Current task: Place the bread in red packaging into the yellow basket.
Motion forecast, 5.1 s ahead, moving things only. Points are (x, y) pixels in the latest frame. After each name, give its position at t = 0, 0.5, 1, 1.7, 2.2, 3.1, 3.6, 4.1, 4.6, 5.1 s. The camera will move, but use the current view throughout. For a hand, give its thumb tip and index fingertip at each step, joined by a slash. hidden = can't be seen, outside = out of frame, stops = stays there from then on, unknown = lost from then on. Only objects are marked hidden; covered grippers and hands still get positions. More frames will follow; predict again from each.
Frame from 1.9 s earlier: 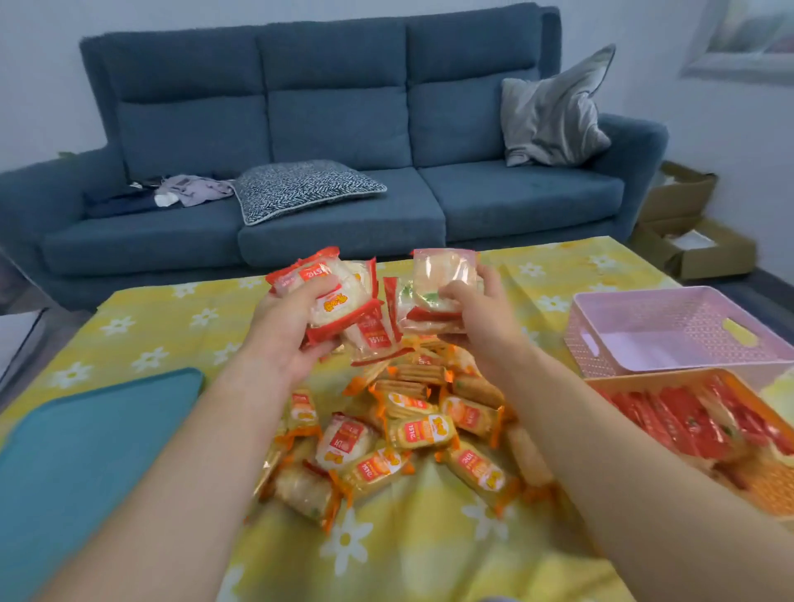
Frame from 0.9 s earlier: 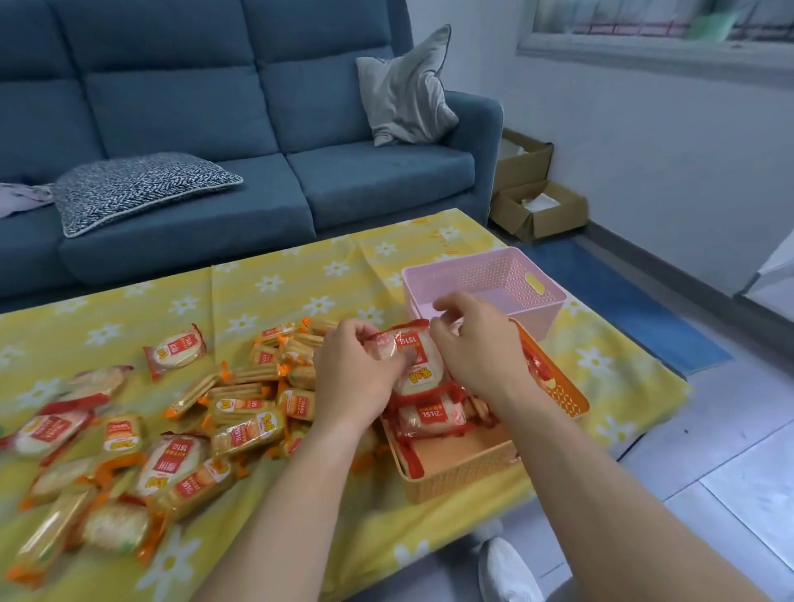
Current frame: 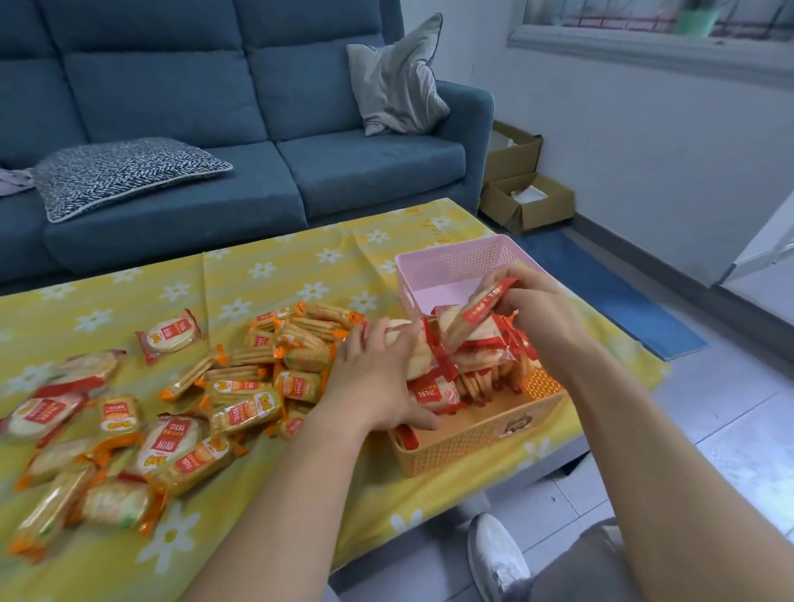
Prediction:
red-wrapped round bread: (478, 313) (505, 345) (472, 378) (410, 418) (418, 421) (418, 421) hidden hidden hidden hidden
red-wrapped round bread: hidden hidden hidden hidden (417, 347) (429, 343) (443, 378) (439, 395) (419, 407) (430, 415)
red-wrapped round bread: hidden hidden hidden hidden hidden (388, 317) (405, 339) (403, 352) (384, 335) (435, 344)
red-wrapped round bread: (416, 350) (414, 344) (393, 332) (394, 335) (397, 337) (364, 315) (382, 330) (383, 342) (364, 327) (408, 334)
left hand: (441, 422)/(418, 317) (431, 396)/(401, 315) (414, 365)/(385, 307) (413, 365)/(386, 306) (425, 380)/(408, 305) (413, 327)/(408, 302) (422, 327)/(434, 338) (420, 330)/(429, 340) (405, 316)/(398, 321) (453, 372)/(427, 300)
right hand: (507, 312)/(482, 298) (503, 289)/(502, 316) (471, 370)/(472, 331) (402, 408)/(425, 431) (419, 323)/(414, 350) (438, 348)/(432, 334) (465, 375)/(434, 373) (432, 353)/(431, 387) (411, 396)/(430, 417) (437, 325)/(430, 330)

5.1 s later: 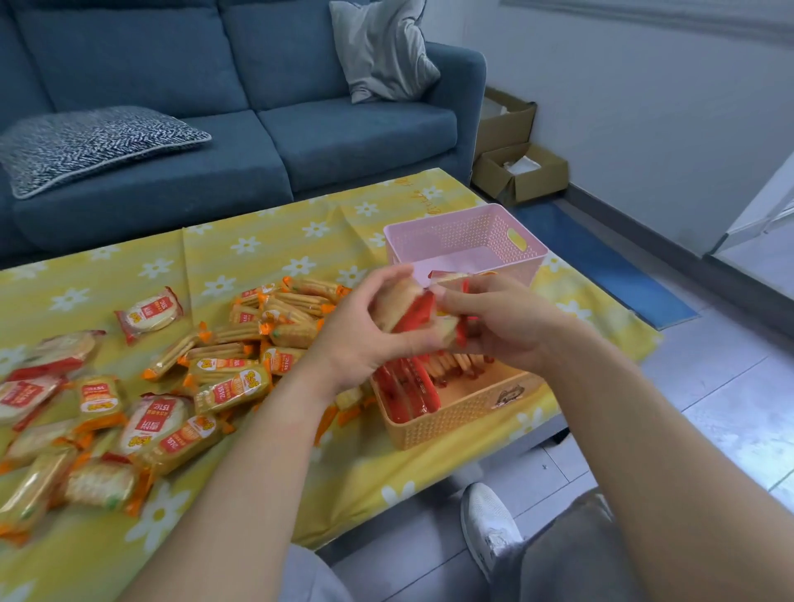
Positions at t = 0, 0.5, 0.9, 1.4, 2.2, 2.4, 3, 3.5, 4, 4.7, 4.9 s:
red-wrapped round bread: (424, 313) (430, 318) (447, 357) (417, 380) (434, 379) (434, 379) hidden hidden hidden hidden hidden
red-wrapped round bread: (397, 305) (378, 306) (396, 330) (377, 308) (436, 311) (451, 330) (438, 352) (449, 384) (449, 384) hidden hidden
red-wrapped round bread: (452, 284) (452, 284) (452, 284) (452, 284) (452, 284) (452, 284) (452, 284) (460, 293) (485, 288) (468, 347) (458, 354)
red-wrapped round bread: (458, 327) (458, 327) (458, 327) (458, 327) (458, 327) (458, 327) (458, 327) (458, 327) (458, 327) (453, 305) (441, 289)
left hand: (443, 343)/(416, 270) (403, 286)/(425, 290) (427, 313)/(441, 323) (370, 274)/(404, 300) (427, 317)/(418, 263) (446, 330)/(448, 277) (414, 341)/(421, 333) (448, 352)/(444, 357) (434, 329)/(434, 340) (443, 309)/(423, 281) (433, 291)/(416, 267)
right hand: (427, 295)/(420, 301) (446, 315)/(444, 299) (437, 303)/(444, 333) (418, 354)/(423, 362) (459, 283)/(453, 259) (464, 312)/(447, 277) (428, 327)/(454, 327) (484, 278)/(488, 268) (498, 281)/(497, 260) (450, 325)/(487, 331) (460, 339)/(489, 346)

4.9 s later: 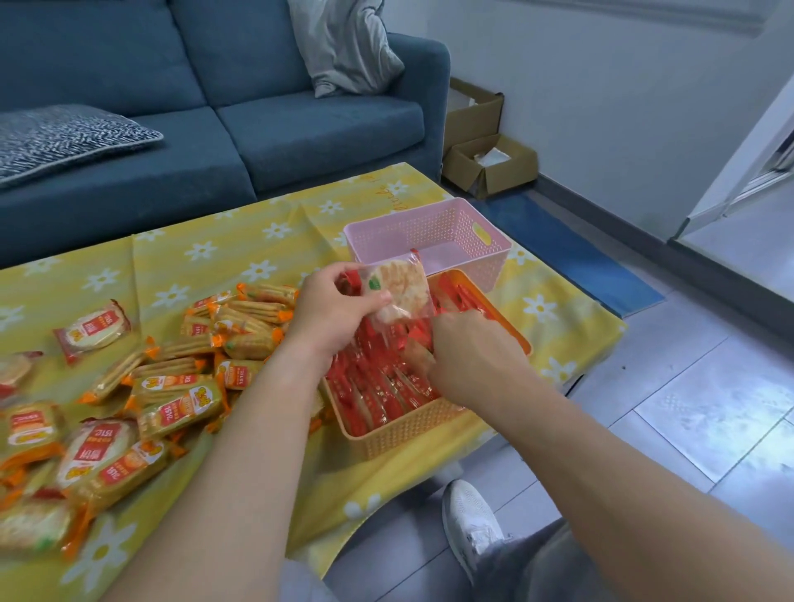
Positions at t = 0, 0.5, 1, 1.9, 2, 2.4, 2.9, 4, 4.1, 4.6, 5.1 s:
red-wrapped round bread: (397, 292) (404, 278) (472, 317) (425, 357) (428, 360) (409, 383) hidden hidden hidden hidden hidden
red-wrapped round bread: (96, 452) (96, 452) (96, 452) (96, 452) (96, 452) (96, 452) (96, 452) (96, 452) (96, 452) (16, 442) outside
orange-wrapped oblong bread: (127, 470) (127, 470) (127, 470) (127, 470) (127, 470) (127, 470) (127, 470) (127, 470) (118, 486) (135, 476) (152, 465)
orange-wrapped oblong bread: (181, 408) (181, 408) (181, 408) (181, 408) (181, 408) (181, 408) hidden (73, 431) (86, 421) (116, 418) (143, 415)
left hand: (391, 293)/(372, 268) (393, 291)/(383, 273) (425, 304)/(429, 309) (404, 332)/(421, 329) (403, 332)/(419, 326) (334, 320)/(356, 320) (202, 454)/(199, 382) (39, 462)/(44, 441) (52, 504)/(56, 463) (93, 446)/(60, 436) outside
right hand: (420, 343)/(449, 348) (469, 279)/(441, 286) (476, 307)/(469, 295) (431, 348)/(439, 341) (424, 348)/(443, 335) (439, 340)/(432, 341) (212, 382)/(225, 319) (108, 500)/(73, 447) (130, 489)/(96, 444) (63, 448)/(47, 424) (90, 324)/(70, 313)

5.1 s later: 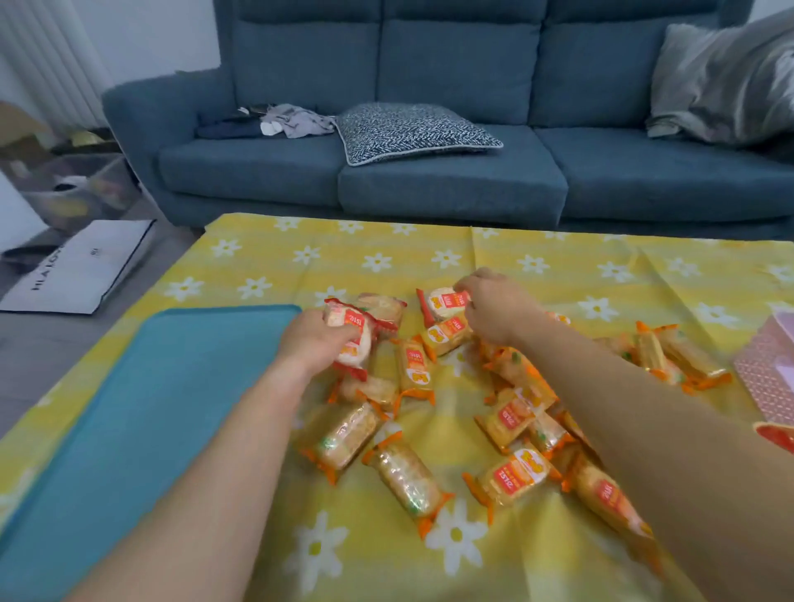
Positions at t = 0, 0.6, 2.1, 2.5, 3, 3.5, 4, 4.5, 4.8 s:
red-wrapped round bread: (349, 335) (351, 337) outside outside outside outside outside outside outside
red-wrapped round bread: (445, 304) (435, 273) outside outside outside outside outside outside outside
left hand: (361, 332)/(348, 335) (366, 334)/(345, 333) outside outside outside outside outside outside outside
right hand: (476, 304)/(455, 285) (446, 275)/(451, 271) outside outside outside outside outside outside outside

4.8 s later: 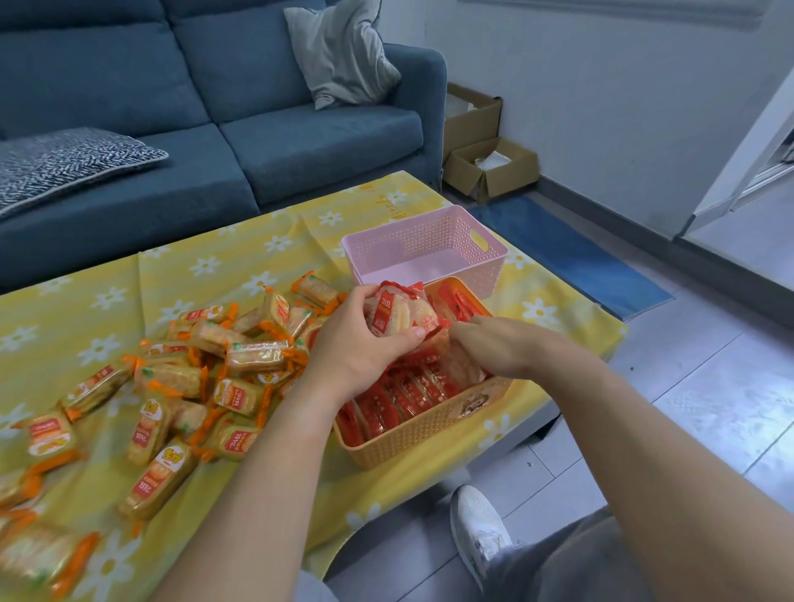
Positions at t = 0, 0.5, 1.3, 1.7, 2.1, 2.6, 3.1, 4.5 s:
red-wrapped round bread: (390, 313) (410, 299) (464, 289) (496, 308) (461, 343) (462, 366) hidden hidden
red-wrapped round bread: hidden hidden hidden (387, 316) (387, 316) (394, 312) (458, 295) (464, 356)
red-wrapped round bread: (422, 315) hidden hidden hidden hidden hidden hidden (443, 301)
left hand: (424, 325)/(380, 280) (449, 320)/(404, 252) (457, 309)/(453, 294) (470, 350)/(476, 329) (434, 348)/(453, 346) (404, 320)/(367, 267) (473, 310)/(448, 259) (469, 304)/(446, 283)
right hand: (458, 330)/(463, 366) (429, 359)/(454, 377) (508, 256)/(485, 256) (513, 301)/(491, 267) (444, 340)/(460, 337) (467, 297)/(447, 303) (453, 243)/(447, 292) (439, 305)/(427, 253)

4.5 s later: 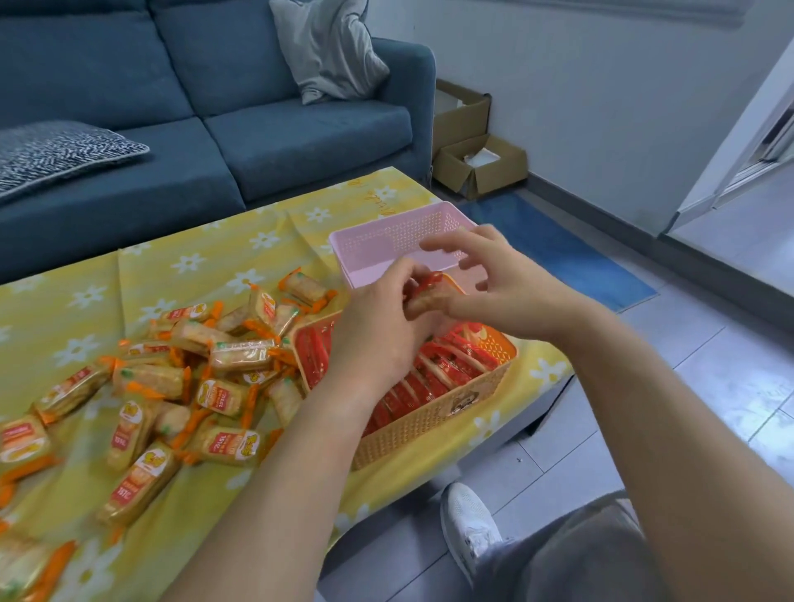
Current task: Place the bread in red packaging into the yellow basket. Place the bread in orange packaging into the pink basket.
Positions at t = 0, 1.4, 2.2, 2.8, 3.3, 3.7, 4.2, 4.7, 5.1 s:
red-wrapped round bread: (432, 298) (469, 325) (463, 349) hidden hidden hidden hidden hidden hidden
orange-wrapped oblong bread: (242, 355) (242, 355) (242, 355) (212, 391) (189, 419) (171, 441) (195, 425) stops
left hand: (458, 300)/(434, 279) (458, 340)/(471, 330) (457, 354)/(444, 351) (224, 369)/(227, 360) (119, 482)/(117, 435) (134, 446)/(140, 382) outside (264, 365)/(258, 384) (301, 358)/(301, 377)
right hand: (427, 302)/(415, 249) (475, 302)/(482, 302) (494, 327)/(486, 324) (247, 397)/(232, 371) (171, 444)/(177, 367) (151, 439)/(158, 390) (142, 407)/(137, 366) (291, 331)/(288, 313) (409, 277)/(409, 264)

